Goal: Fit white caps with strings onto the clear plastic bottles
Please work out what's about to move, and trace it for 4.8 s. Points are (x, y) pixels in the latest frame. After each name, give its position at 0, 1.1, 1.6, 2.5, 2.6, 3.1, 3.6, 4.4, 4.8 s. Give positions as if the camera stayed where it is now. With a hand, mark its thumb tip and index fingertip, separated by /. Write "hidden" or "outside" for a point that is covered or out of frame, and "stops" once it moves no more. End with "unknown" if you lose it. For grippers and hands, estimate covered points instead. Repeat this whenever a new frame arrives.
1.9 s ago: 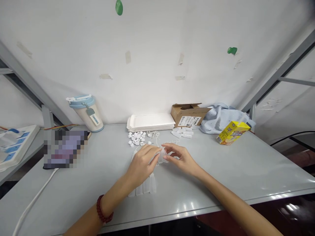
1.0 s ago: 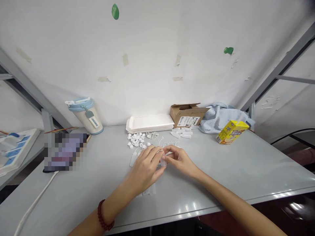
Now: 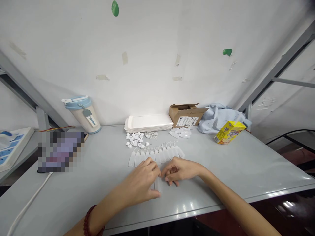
clear plastic bottle: hidden hidden (175, 133) (178, 136) (178, 135) (165, 148) (162, 149) (164, 149) (165, 148)
white cap with string: hidden hidden hidden (145, 139) (145, 140) (149, 142) (152, 144) (156, 151) (155, 151)
left hand: (159, 196)/(159, 183) (143, 146)/(148, 147) (151, 136)/(157, 138) (142, 143)/(147, 140) (143, 145)/(148, 142) (146, 148)/(151, 143) (147, 151)/(153, 145) (152, 158)/(160, 153) (152, 156)/(159, 152)
right hand: (167, 181)/(161, 183) (177, 140)/(175, 141) (180, 138)/(175, 135) (181, 139)/(178, 137) (181, 138)/(180, 135) (167, 150)/(167, 145) (166, 152)/(165, 146) (167, 151)/(166, 145) (168, 149)/(167, 145)

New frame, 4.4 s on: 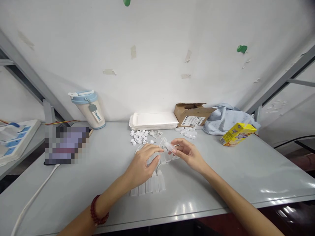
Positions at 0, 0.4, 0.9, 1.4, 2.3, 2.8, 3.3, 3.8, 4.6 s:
clear plastic bottle: (170, 148) (171, 147) (169, 149) (168, 155) (166, 156) (171, 161) (171, 161) (170, 169) (166, 183)
white cap with string: (162, 149) (162, 150) (162, 153) (163, 153) (162, 150) (168, 153) (167, 152) (168, 161) hidden
left hand: (158, 157)/(166, 152) (158, 155)/(166, 151) (160, 157)/(165, 159) (161, 155)/(164, 153) (166, 160)/(161, 149) (169, 167)/(173, 156) (168, 165)/(172, 155) (168, 174)/(172, 165) (168, 190)/(168, 181)
right hand: (173, 150)/(172, 145) (174, 149)/(173, 144) (173, 152)/(172, 146) (172, 159)/(169, 151) (168, 160)/(164, 154) (172, 155)/(165, 151) (171, 155)/(166, 152) (170, 163)/(171, 160) (174, 182)/(176, 182)

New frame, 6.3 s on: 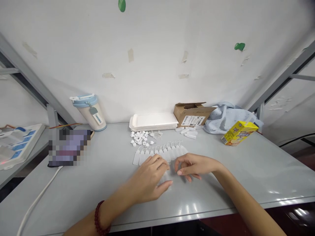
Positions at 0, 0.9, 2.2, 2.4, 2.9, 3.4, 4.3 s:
clear plastic bottle: hidden (190, 135) (189, 134) (178, 141) (167, 159) (169, 157) (169, 160)
white cap with string: hidden hidden (154, 138) (158, 145) (159, 150) (164, 150) (165, 154)
left hand: (171, 183)/(171, 173) (150, 131)/(154, 131) (155, 137)/(155, 138) (158, 146)/(159, 147) (159, 149)/(160, 149) (163, 151)/(165, 151) (167, 156)/(169, 155)
right hand: (178, 174)/(178, 175) (193, 133)/(192, 135) (189, 136)/(188, 134) (179, 143)/(177, 140) (169, 160)/(165, 153) (170, 160)/(166, 153) (170, 161)/(166, 151)

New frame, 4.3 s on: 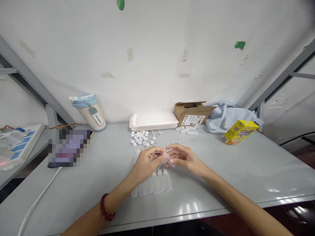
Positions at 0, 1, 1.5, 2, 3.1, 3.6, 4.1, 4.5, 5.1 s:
clear plastic bottle: (169, 160) (172, 154) (171, 160) (176, 180) (175, 181) (174, 181) stops
white cap with string: (165, 154) (169, 146) (169, 151) (174, 169) hidden hidden hidden (169, 171) (169, 171)
left hand: (168, 156)/(169, 155) (172, 162)/(172, 148) (168, 163)/(173, 154) (177, 189)/(178, 175) (174, 192)/(171, 175) (174, 190)/(171, 177) (178, 198)/(171, 174) (164, 162)/(162, 161) (157, 135)/(161, 137)
right hand: (171, 161)/(166, 150) (172, 152)/(167, 148) (171, 156)/(169, 153) (178, 168)/(179, 176) (178, 174)/(177, 179) (177, 176)/(177, 181) (178, 179)/(179, 184) (181, 153)/(182, 158) (195, 136)/(189, 131)

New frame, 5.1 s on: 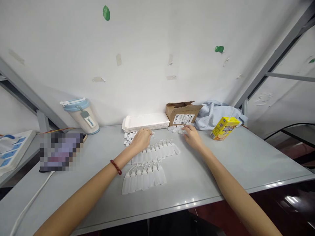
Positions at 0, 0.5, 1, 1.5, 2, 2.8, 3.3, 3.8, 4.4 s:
clear plastic bottle: (181, 132) (180, 131) (173, 134) (157, 147) (157, 150) (158, 152) (158, 154) (160, 156) (163, 159)
white cap with string: hidden hidden (140, 130) (150, 149) (153, 149) (155, 149) (156, 149) (159, 148) (162, 151)
left hand: (149, 135)/(153, 136) (148, 134)/(154, 134) (141, 132)/(145, 127) (153, 147)/(153, 148) (153, 148)/(154, 146) (156, 150)/(156, 150) (157, 152)/(155, 155) (157, 155)/(159, 149) (163, 164)/(165, 150)
right hand: (186, 134)/(181, 130) (184, 135)/(180, 131) (175, 136)/(173, 132) (159, 149)/(157, 146) (160, 154)/(157, 148) (160, 155)/(157, 148) (157, 159)/(156, 149) (160, 153)/(153, 149) (164, 153)/(155, 153)

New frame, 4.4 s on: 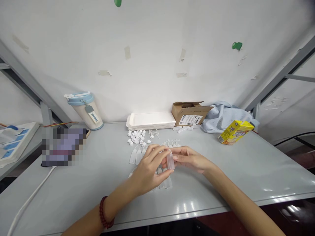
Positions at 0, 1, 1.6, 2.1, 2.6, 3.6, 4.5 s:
clear plastic bottle: (170, 162) (175, 180) (175, 182) (174, 181) (175, 179) stops
white cap with string: (169, 153) hidden hidden hidden hidden (170, 169) (170, 169)
left hand: (170, 167)/(173, 153) (178, 189)/(176, 176) (178, 193)/(176, 179) (177, 190)/(175, 178) (176, 188)/(173, 178) (166, 164)/(166, 158) (153, 133)/(158, 135)
right hand: (173, 156)/(162, 155) (177, 175)/(182, 181) (177, 177)/(182, 181) (177, 178)/(182, 180) (176, 177)/(180, 180) (180, 144)/(180, 149) (189, 134)/(181, 129)

